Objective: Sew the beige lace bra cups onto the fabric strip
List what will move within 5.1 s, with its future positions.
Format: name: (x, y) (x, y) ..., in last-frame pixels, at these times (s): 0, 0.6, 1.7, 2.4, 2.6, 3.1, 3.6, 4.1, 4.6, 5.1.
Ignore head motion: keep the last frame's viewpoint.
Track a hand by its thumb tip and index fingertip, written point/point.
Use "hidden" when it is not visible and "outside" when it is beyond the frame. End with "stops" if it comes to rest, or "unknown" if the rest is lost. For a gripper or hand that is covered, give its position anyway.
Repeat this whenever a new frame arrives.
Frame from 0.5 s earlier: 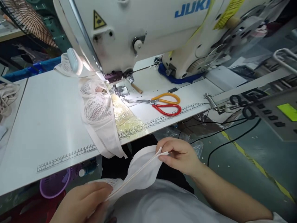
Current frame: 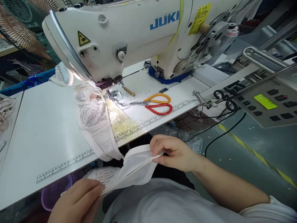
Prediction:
beige lace bra, folded in half: (128, 172) (132, 177) (117, 169) (112, 183) (69, 182) (90, 137) (91, 139) (91, 139) (90, 139) (75, 165)
right hand: (153, 160)/(155, 160) (161, 160)/(163, 161) (149, 150)/(143, 155) (143, 156)/(139, 160) (121, 135)/(123, 135) (133, 134)/(130, 135) (142, 132)/(136, 130) (141, 141)/(133, 136) (131, 134)/(128, 136) (125, 120)/(119, 117)

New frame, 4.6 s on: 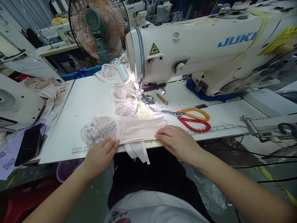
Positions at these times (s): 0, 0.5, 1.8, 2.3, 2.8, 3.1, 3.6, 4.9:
beige lace bra, folded in half: (122, 130) (122, 148) (143, 181) (139, 174) (141, 180) (148, 183) (171, 169) (148, 175)
left hand: (110, 148)/(122, 141) (97, 145)/(105, 147) (136, 167)/(134, 171) (107, 159)/(109, 162) (119, 157)/(113, 160) (129, 156)/(122, 157) (151, 150)/(140, 155) (120, 149)/(122, 150)
right hand: (160, 138)/(155, 139) (178, 123)/(170, 119) (145, 168)/(141, 173) (156, 160)/(157, 165) (160, 163)/(166, 168) (170, 166)/(174, 171) (192, 161)/(188, 160) (165, 158)/(165, 162)

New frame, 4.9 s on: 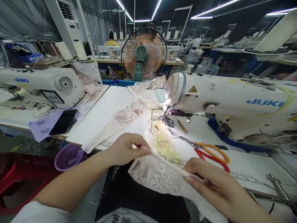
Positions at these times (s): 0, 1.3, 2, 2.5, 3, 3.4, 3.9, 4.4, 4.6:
beige lace bra, folded in half: (169, 180) (148, 136) (147, 134) (147, 134) (149, 133) (150, 133) (150, 133) (147, 137) (147, 137)
left hand: (151, 149)/(150, 151) (142, 146)/(138, 150) (141, 145)/(142, 146) (140, 144)/(140, 146) (141, 144)/(139, 146) (142, 144)/(139, 146) (142, 144)/(140, 146) (138, 145)/(139, 147) (134, 145)/(139, 147)
right hand: (187, 172)/(186, 176) (180, 156)/(175, 152) (182, 150)/(180, 148) (183, 155)/(182, 156) (185, 156)/(182, 157) (188, 158)/(185, 156) (183, 158)/(182, 157) (189, 162)/(181, 162) (187, 161)/(181, 162)

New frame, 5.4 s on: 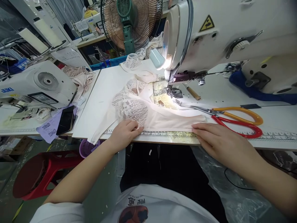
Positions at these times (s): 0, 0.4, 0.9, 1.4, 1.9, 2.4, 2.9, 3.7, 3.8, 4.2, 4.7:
beige lace bra, folded in half: (149, 117) (150, 116) (150, 112) (150, 112) (150, 116) (148, 117) (152, 113) (149, 115) (149, 117) (145, 127) (141, 179)
left hand: (138, 130)/(142, 128) (134, 132)/(141, 129) (133, 131)/(142, 127) (134, 132)/(142, 128) (132, 134)/(142, 129) (131, 133)/(142, 128) (135, 130)/(143, 128) (142, 133)/(141, 130) (144, 140)/(142, 132) (139, 141)/(140, 145) (156, 168)/(153, 165)
right hand: (198, 136)/(191, 131) (198, 123)/(191, 124) (199, 125)/(198, 127) (201, 126)/(197, 128) (197, 126)/(198, 131) (194, 126)/(197, 130) (202, 125)/(200, 128) (169, 142)/(161, 140) (160, 141)/(152, 136) (155, 142)/(148, 137) (167, 164)/(164, 165)

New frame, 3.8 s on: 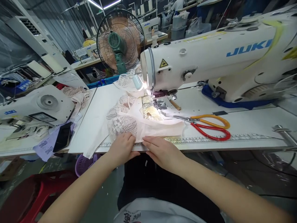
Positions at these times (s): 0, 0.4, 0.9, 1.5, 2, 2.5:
beige lace bra, folded in half: (139, 129) (134, 138) (128, 185) (135, 173) (146, 170) (151, 175)
left hand: (136, 151)/(134, 143) (130, 151)/(131, 155) (140, 173)/(139, 172) (143, 173)/(142, 168) (144, 164)/(139, 168) (138, 162)/(137, 169)
right hand: (149, 150)/(142, 146) (144, 151)/(137, 147) (149, 169)/(146, 170) (152, 162)/(151, 170) (153, 162)/(157, 171) (155, 164)/(152, 170)

